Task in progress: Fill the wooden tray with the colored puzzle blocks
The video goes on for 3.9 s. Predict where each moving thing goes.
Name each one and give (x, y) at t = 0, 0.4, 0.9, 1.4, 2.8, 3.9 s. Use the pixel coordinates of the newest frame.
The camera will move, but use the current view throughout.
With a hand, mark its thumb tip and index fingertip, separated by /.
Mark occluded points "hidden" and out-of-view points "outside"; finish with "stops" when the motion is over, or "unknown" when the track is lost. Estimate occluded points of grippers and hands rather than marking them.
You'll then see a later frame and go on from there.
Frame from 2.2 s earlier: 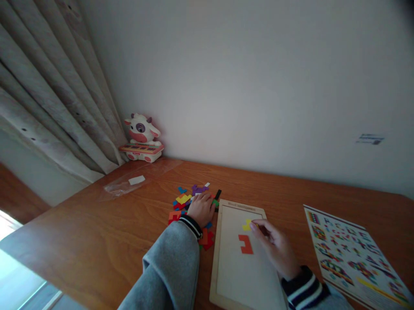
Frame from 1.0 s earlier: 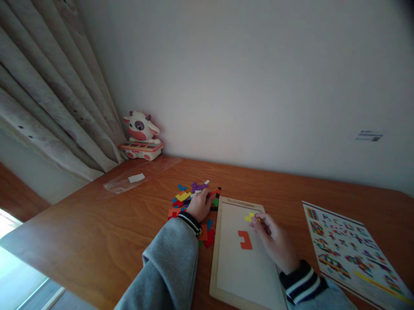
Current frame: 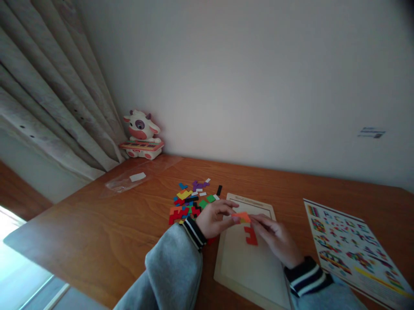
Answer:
yellow puzzle block: (243, 214) (242, 216) (227, 207) hidden hidden hidden
orange U-shaped block: (245, 219) (248, 224) (254, 212) (255, 212) (255, 220) (257, 218)
left hand: (239, 218)/(238, 220) (245, 227)/(244, 229) (227, 202)/(221, 211) (212, 190)/(208, 191) (184, 201)/(185, 196) (175, 222)/(177, 206)
right hand: (251, 222)/(245, 219) (251, 227)/(245, 218) (260, 215)/(254, 214) (263, 213)/(261, 210) (259, 218)/(255, 216) (206, 241)/(203, 230)

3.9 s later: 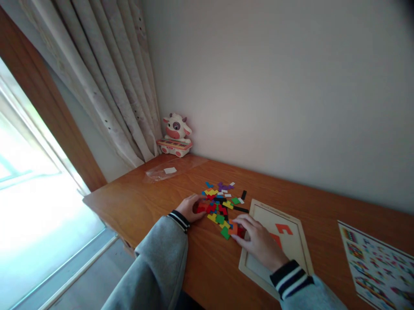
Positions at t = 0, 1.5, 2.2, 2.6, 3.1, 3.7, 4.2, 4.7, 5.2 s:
orange U-shaped block: (234, 229) (286, 226) (283, 226) (289, 222) (294, 217) (293, 228) (291, 242) (292, 244) (293, 248)
orange U-shaped block: hidden (213, 204) (246, 206) (267, 216) (263, 209) (268, 220) (263, 231) (263, 232) (267, 238)
left hand: (205, 213)/(207, 199) (209, 210)/(210, 208) (240, 209)/(242, 207) (263, 217)/(262, 216) (264, 214)/(258, 212) (264, 223)/(266, 222) (263, 233)/(264, 225) (262, 239)/(269, 232) (265, 243)/(271, 238)
right hand: (235, 234)/(231, 224) (294, 234)/(294, 227) (288, 232)/(288, 225) (289, 227)/(293, 219) (292, 222)/(297, 212) (294, 226)/(290, 221) (292, 236)/(287, 235) (285, 252)/(279, 233) (279, 251)/(275, 236)

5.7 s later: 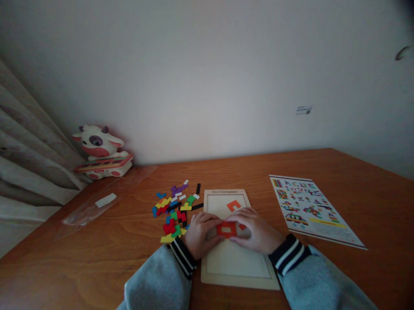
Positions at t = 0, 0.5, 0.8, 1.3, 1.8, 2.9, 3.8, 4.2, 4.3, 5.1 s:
orange U-shaped block: (232, 229) (234, 231) (238, 236) stops
orange U-shaped block: (234, 205) (234, 205) (231, 204) (222, 207) (222, 213) (223, 217) (224, 219) stops
orange U-shaped block: (242, 226) (239, 217) (239, 217) (237, 218) (237, 214) (236, 219) (235, 221) stops
orange U-shaped block: (221, 229) (223, 233) (225, 237) stops
left hand: (226, 239)/(226, 223) (234, 246)/(233, 226) (238, 247)/(237, 231) (229, 232)/(230, 221) (224, 229)/(228, 221) (227, 233)/(231, 227) (225, 245)/(228, 228) (226, 247)/(227, 229) stops
right hand: (232, 239)/(226, 224) (242, 221)/(235, 210) (237, 220)/(230, 209) (240, 221)/(231, 214) (240, 219)/(234, 213) (237, 221)/(229, 214) (239, 245)/(231, 217) (237, 248)/(230, 216) (237, 248)/(230, 216) (237, 251)/(228, 219)

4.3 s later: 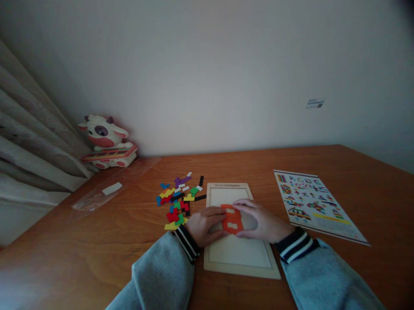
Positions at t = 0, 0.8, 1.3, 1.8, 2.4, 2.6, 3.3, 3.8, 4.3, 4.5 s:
orange U-shaped block: (237, 226) (239, 227) (240, 234) (238, 238) (229, 243) (228, 249) (229, 255) stops
orange U-shaped block: (226, 210) (226, 211) (227, 216) (224, 218) (217, 228) (217, 228) (215, 229) (216, 235) stops
orange U-shaped block: (236, 213) (237, 214) (237, 219) (235, 220) (227, 226) (226, 228) (227, 231) stops
orange U-shaped block: (226, 226) (227, 227) (227, 234) (225, 233) (216, 244) (216, 247) (215, 255) stops
left hand: (227, 236)/(229, 219) (227, 237)/(229, 220) (229, 247)/(231, 225) (229, 242)/(231, 217) (219, 220)/(225, 209) (219, 222)/(224, 211) (221, 235)/(228, 222) (219, 224)/(226, 221) stops
right hand: (238, 238)/(232, 207) (238, 240)/(230, 210) (240, 249)/(230, 215) (237, 250)/(228, 214) (228, 256)/(221, 219) (227, 259)/(220, 220) (229, 251)/(224, 228) (227, 254)/(224, 227) stops

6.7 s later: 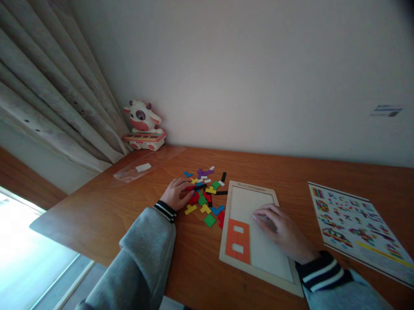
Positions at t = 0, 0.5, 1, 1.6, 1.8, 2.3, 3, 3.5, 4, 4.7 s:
small white rectangular block: (204, 177) (204, 177) (204, 177) hidden hidden hidden (209, 185) hidden hidden hidden
left hand: (193, 193)/(195, 186) (201, 181)/(201, 179) (195, 184)/(205, 181) (201, 188)/(214, 181) (202, 187)/(213, 181) (203, 189)/(211, 187) (207, 188)/(211, 184) (208, 188)/(212, 187) (204, 185)/(203, 180) (203, 183)/(201, 183)

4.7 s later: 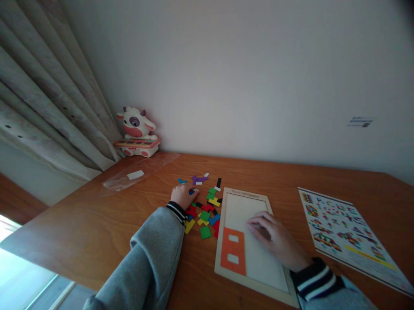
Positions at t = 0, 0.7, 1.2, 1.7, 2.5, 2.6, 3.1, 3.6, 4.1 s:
small white rectangular block: hidden hidden hidden hidden hidden (235, 223) (236, 234) (230, 256) (230, 258)
small white rectangular block: (196, 190) (237, 227) (242, 221) (230, 236) stops
left hand: (198, 191)/(195, 191) (233, 227)/(236, 218) (232, 223)/(235, 213) (230, 221)/(231, 216) (234, 226)/(236, 217) (236, 231)/(238, 221) (229, 224)/(238, 220) (231, 228)/(236, 229) (227, 228)/(237, 227)
right hand: (251, 227)/(248, 227) (247, 229)/(240, 224) (244, 226)/(240, 222) (233, 234)/(231, 236) (238, 225)/(237, 226) (238, 225)/(237, 227) (239, 236)/(236, 233) (230, 254)/(232, 258) (246, 234)/(238, 228)

